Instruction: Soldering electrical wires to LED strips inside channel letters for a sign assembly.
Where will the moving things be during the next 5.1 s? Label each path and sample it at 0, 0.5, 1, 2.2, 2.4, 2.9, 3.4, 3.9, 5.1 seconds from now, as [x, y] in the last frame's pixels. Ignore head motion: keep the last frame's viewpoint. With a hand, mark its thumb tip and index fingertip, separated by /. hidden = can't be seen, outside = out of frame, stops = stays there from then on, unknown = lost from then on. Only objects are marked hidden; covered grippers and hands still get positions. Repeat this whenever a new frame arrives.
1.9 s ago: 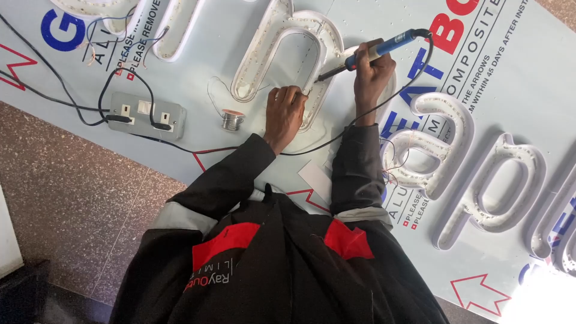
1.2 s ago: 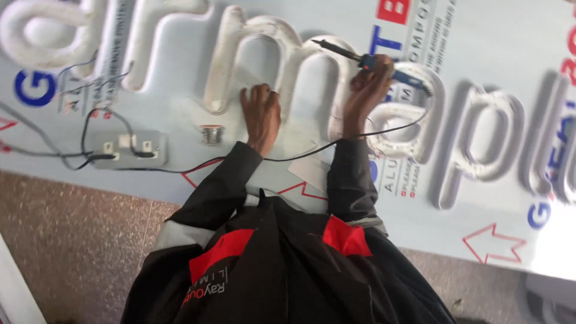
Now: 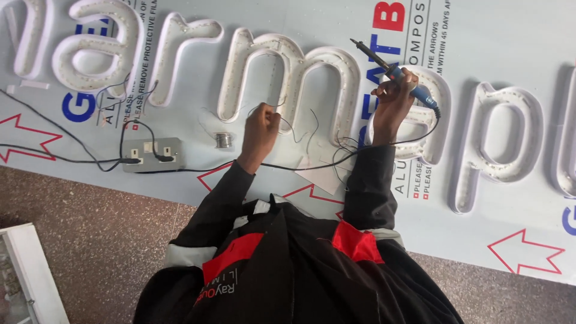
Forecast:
blue soldering iron: [396, 74] [340, 55] [342, 62] [337, 75] [338, 76] [335, 81] stops
short thin dark wire: [293, 133] [285, 133] [278, 135] [299, 141] stops
left hand: [276, 113]/[274, 114] [279, 94]/[283, 97] [284, 93]/[284, 87] [290, 107]/[289, 110] stops
right hand: [413, 76]/[404, 69] [352, 51]/[345, 49] [354, 53]/[346, 57] [343, 63]/[336, 69] [346, 65]/[338, 73] [342, 66]/[335, 76] stops

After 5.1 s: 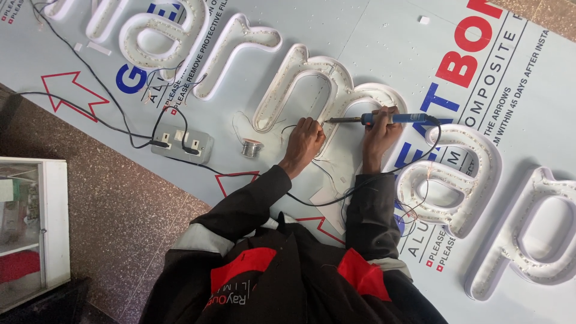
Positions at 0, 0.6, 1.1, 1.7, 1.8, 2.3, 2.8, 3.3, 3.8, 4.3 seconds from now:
blue soldering iron: [374, 119] [375, 119] [374, 119] [380, 118] [381, 118] [382, 120] [383, 119] [387, 119] [386, 116] [387, 114]
short thin dark wire: [320, 166] [319, 165] [319, 165] [320, 166] [321, 165] [320, 168] [323, 168] [324, 170] [314, 171] [326, 155]
left hand: [319, 131]/[318, 134] [319, 131]/[318, 134] [319, 131]/[318, 133] [320, 130]/[318, 133] [320, 130]/[318, 133] [322, 132]/[318, 132] [320, 134]/[317, 133] [319, 137]/[320, 135] [302, 166]/[310, 153] [307, 153]/[305, 149]
right hand: [387, 105]/[376, 114] [387, 106]/[375, 114] [386, 106]/[374, 114] [394, 106]/[382, 114] [394, 106]/[382, 115] [394, 108]/[381, 115] [398, 108]/[388, 115] [405, 106]/[400, 115] [402, 108]/[387, 110] [403, 105]/[392, 108]

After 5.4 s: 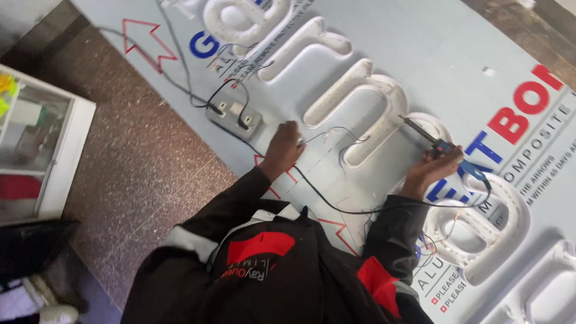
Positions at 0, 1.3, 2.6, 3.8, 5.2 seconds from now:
blue soldering iron: [443, 148] [441, 144] [565, 315] [534, 274] [550, 293]
orange spool of solder wire: [296, 144] [317, 165] [263, 131] [384, 220] [374, 221]
left hand: [305, 145]/[298, 125] [319, 170]/[324, 163] [268, 133]/[271, 125] [403, 233]/[403, 216] [382, 212]/[388, 211]
right hand: [463, 146]/[449, 146] [460, 141]/[447, 142] outside [548, 282]/[541, 274] [565, 306]/[562, 297]

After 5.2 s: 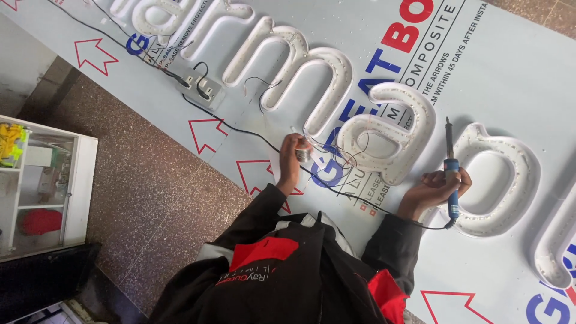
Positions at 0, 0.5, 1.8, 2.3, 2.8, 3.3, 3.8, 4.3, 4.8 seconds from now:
blue soldering iron: [451, 169] [452, 168] [450, 166] [451, 166] [449, 168] [450, 170] [452, 170] [417, 151] [428, 179]
orange spool of solder wire: [302, 154] [277, 136] [293, 146] stops
bunch of thin wire offcuts: [340, 155] [340, 155] [340, 155] [346, 159] [349, 154] [349, 153] [359, 143] [523, 182] [478, 199]
left hand: [296, 138]/[302, 137] [292, 132]/[282, 132] [311, 141]/[303, 128] [351, 190]/[333, 149] [344, 176]/[346, 170] [358, 177]/[351, 153] [354, 150]/[356, 152] [548, 192]/[549, 189] [472, 179]/[493, 175]
right hand: [462, 175]/[463, 170] [462, 174]/[465, 169] [457, 169]/[458, 165] [460, 173]/[462, 167] [456, 172]/[460, 168] [457, 174]/[461, 170] [456, 176]/[463, 171] [436, 155]/[436, 150] [429, 155]/[428, 150]

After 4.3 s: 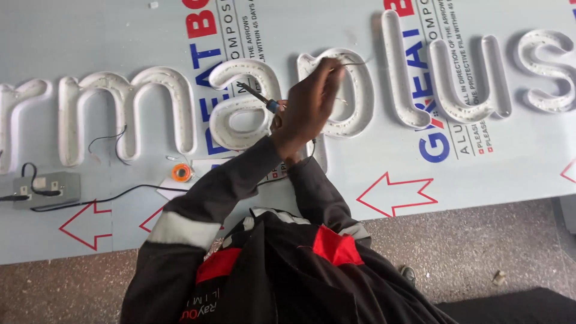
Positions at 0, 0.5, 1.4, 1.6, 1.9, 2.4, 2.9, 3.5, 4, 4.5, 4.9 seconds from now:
blue soldering iron: [273, 105] [302, 119] [279, 105] [276, 106] [282, 104] [286, 103] [288, 100] [296, 96] [313, 99] [315, 99] [293, 111]
bunch of thin wire offcuts: [342, 76] [336, 107] stops
left hand: [340, 74]/[343, 71] [303, 99]/[311, 86] [202, 183]/[214, 178] [212, 180]/[217, 174] [214, 169]/[219, 163] [225, 145]/[229, 139] [214, 139]/[218, 125] [229, 140]/[232, 123] [257, 139]/[259, 133] [147, 166]/[146, 162] [84, 196]/[68, 215]
right hand: [286, 99]/[284, 95] [288, 102]/[286, 99] [285, 103]/[284, 98] [283, 105]/[282, 100] [289, 103]/[287, 100] [294, 102]/[291, 97] [296, 101]/[292, 101] [302, 97]/[299, 96] [320, 96]/[317, 96] [324, 97]/[321, 98] [299, 109]/[297, 111]

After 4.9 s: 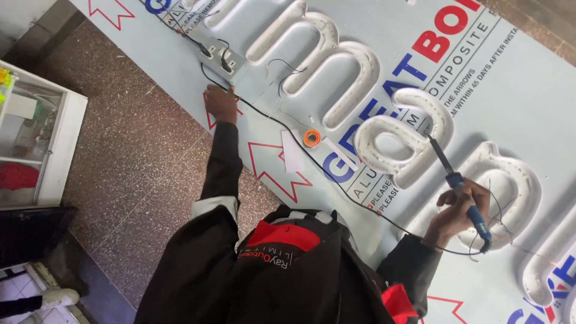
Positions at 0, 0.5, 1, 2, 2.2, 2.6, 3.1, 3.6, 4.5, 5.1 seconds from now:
blue soldering iron: [457, 184] [457, 189] [473, 199] [492, 204] [482, 202] [478, 202] [484, 195] [487, 196] [510, 198] hidden
grey double socket box: [221, 59] [221, 59] [224, 65] [215, 55] [215, 55] [218, 60] [219, 60] [214, 57] [194, 47] [174, 42]
black power cable: [176, 22] [176, 22] [176, 22] outside outside [246, 27] stops
left hand: [233, 85]/[214, 87] [185, 64]/[182, 54] [230, 88]/[201, 47] outside outside [207, 62]/[222, 49] [205, 70]/[222, 34] [213, 76]/[215, 40] [194, 48]/[174, 10] [165, 51]/[136, 24]
right hand: [466, 189]/[459, 188] [459, 193]/[461, 192] [483, 208]/[478, 203] [499, 212]/[497, 209] [487, 210]/[485, 206] [485, 210]/[483, 205] [489, 202]/[487, 198] [496, 202]/[490, 201] [523, 205]/[517, 203] outside/[561, 228]

